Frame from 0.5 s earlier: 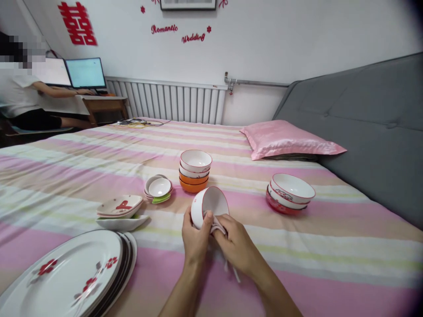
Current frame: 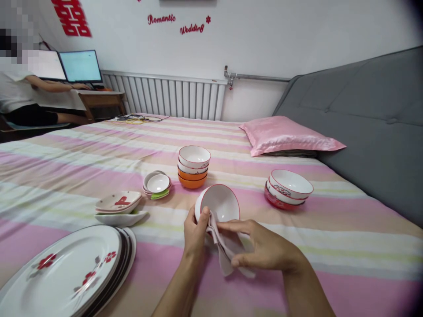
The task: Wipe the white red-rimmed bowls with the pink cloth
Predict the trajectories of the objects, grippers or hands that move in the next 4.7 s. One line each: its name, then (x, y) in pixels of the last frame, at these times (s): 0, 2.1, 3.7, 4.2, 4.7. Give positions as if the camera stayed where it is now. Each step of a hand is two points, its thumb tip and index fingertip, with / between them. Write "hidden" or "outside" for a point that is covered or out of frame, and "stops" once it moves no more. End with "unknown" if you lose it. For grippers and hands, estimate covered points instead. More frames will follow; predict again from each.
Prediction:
white red-rimmed bowl: (218, 205) (202, 207) (203, 204) (207, 212) (226, 241)
pink cloth: (226, 247) (206, 221) (205, 227) (249, 204) (229, 204)
left hand: (208, 207)/(207, 205) (191, 200)/(196, 205) (197, 212)/(195, 206) (201, 212)/(197, 202) (221, 223)/(222, 212)
right hand: (231, 265)/(211, 232) (214, 232)/(195, 231) (211, 231)/(191, 225) (249, 195)/(248, 180) (223, 213)/(230, 184)

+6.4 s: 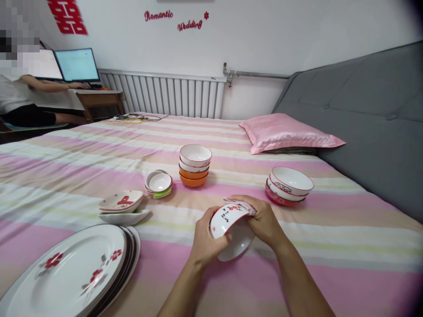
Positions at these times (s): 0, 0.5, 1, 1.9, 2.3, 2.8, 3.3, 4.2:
white red-rimmed bowl: (231, 230) (223, 222) (216, 217) (223, 216) (220, 229) (224, 223) (212, 219) (220, 223)
pink cloth: (243, 208) (241, 202) (229, 214) (240, 203) (222, 220) (237, 206) (226, 215) (231, 212)
left hand: (229, 235)/(228, 211) (222, 227)/(216, 204) (215, 221)/(207, 202) (232, 228)/(216, 197) (223, 236)/(221, 210) (227, 236)/(216, 200) (209, 224)/(199, 199) (228, 235)/(222, 202)
right hand: (243, 215)/(227, 201) (234, 204)/(227, 192) (223, 203)/(222, 201) (240, 209)/(231, 192) (224, 217)/(212, 208) (233, 213)/(223, 199) (220, 206)/(219, 199) (241, 216)/(223, 198)

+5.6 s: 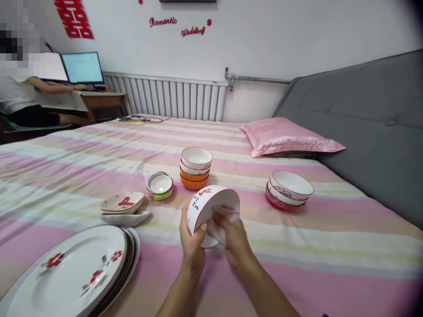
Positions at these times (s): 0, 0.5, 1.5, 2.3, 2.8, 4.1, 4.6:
white red-rimmed bowl: (212, 214) (222, 227) (222, 230) (214, 215) (223, 225) (217, 223) (210, 216)
pink cloth: (222, 224) (235, 210) (238, 204) (228, 219) (240, 208) (239, 202) (225, 217)
left hand: (205, 222)/(197, 199) (227, 232)/(220, 205) (213, 232)/(215, 203) (207, 218)/(199, 193) (232, 239)/(223, 205) (212, 230)/(209, 202) (206, 224)/(197, 198)
right hand: (216, 213)/(215, 207) (243, 218)/(226, 198) (234, 210)/(226, 194) (222, 211)/(218, 204) (246, 216)/(231, 195) (231, 208)/(225, 190) (215, 212)/(212, 204)

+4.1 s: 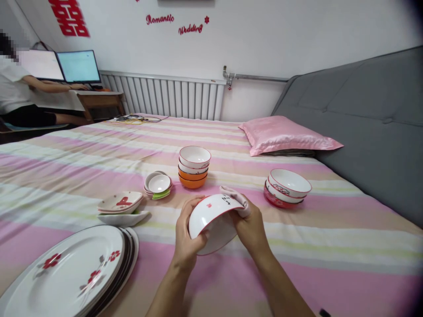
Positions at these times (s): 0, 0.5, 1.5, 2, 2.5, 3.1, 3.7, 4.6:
white red-rimmed bowl: (214, 222) (207, 215) (219, 232) (217, 227) (213, 219) (218, 222) (218, 220) (218, 218)
pink cloth: (237, 201) (223, 215) (233, 211) (237, 201) (246, 197) (213, 229) (213, 234) (224, 209)
left hand: (209, 229)/(206, 201) (203, 223)/(195, 197) (214, 238)/(218, 211) (208, 229)/(210, 205) (202, 207)/(202, 208) (212, 208)/(216, 212) (207, 205)/(212, 214) (215, 210)/(214, 208)
right hand: (229, 207)/(223, 189) (213, 211)/(210, 203) (236, 214)/(224, 198) (229, 204)/(225, 190) (242, 198)/(240, 192) (224, 229)/(206, 213) (219, 234)/(210, 235) (221, 215)/(224, 210)

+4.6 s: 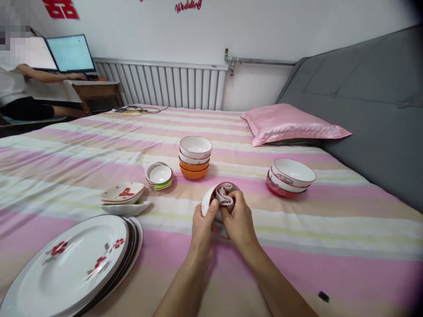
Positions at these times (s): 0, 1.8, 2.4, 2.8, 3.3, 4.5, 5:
white red-rimmed bowl: (219, 207) (216, 215) (216, 209) (218, 208) (207, 204) (224, 208) (228, 210)
pink cloth: (225, 198) (219, 189) (220, 200) (214, 225) (219, 235) (232, 198) (224, 209)
left hand: (216, 199)/(215, 197) (208, 196)/(209, 195) (213, 199)/(208, 198) (215, 204)/(207, 199) (199, 197)/(196, 194) (224, 208)/(214, 200) (217, 204)/(217, 198)
right hand: (222, 204)/(226, 200) (234, 201)/(217, 194) (222, 207)/(212, 197) (220, 215)/(214, 216) (226, 231)/(221, 237) (225, 205)/(230, 190) (219, 212)/(216, 197)

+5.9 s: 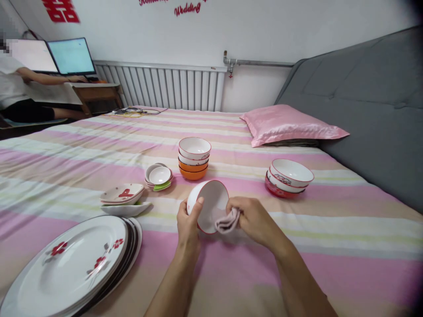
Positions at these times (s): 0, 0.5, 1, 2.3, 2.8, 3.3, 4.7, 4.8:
white red-rimmed bowl: (208, 206) (212, 211) (217, 209) (199, 204) (196, 203) stops
pink cloth: (227, 221) (220, 188) (222, 197) (239, 200) (245, 199) (241, 202) (254, 195) (250, 197)
left hand: (202, 197)/(198, 197) (207, 198)/(205, 196) (214, 204)/(207, 200) (194, 194)/(189, 194) (189, 195)/(185, 198) stops
right hand: (239, 217)/(232, 220) (220, 205)/(210, 199) (218, 212)/(212, 209) (260, 188)/(257, 189) (267, 188)/(266, 182) (250, 201)/(262, 187) (277, 183)/(281, 181) (264, 183)/(268, 182)

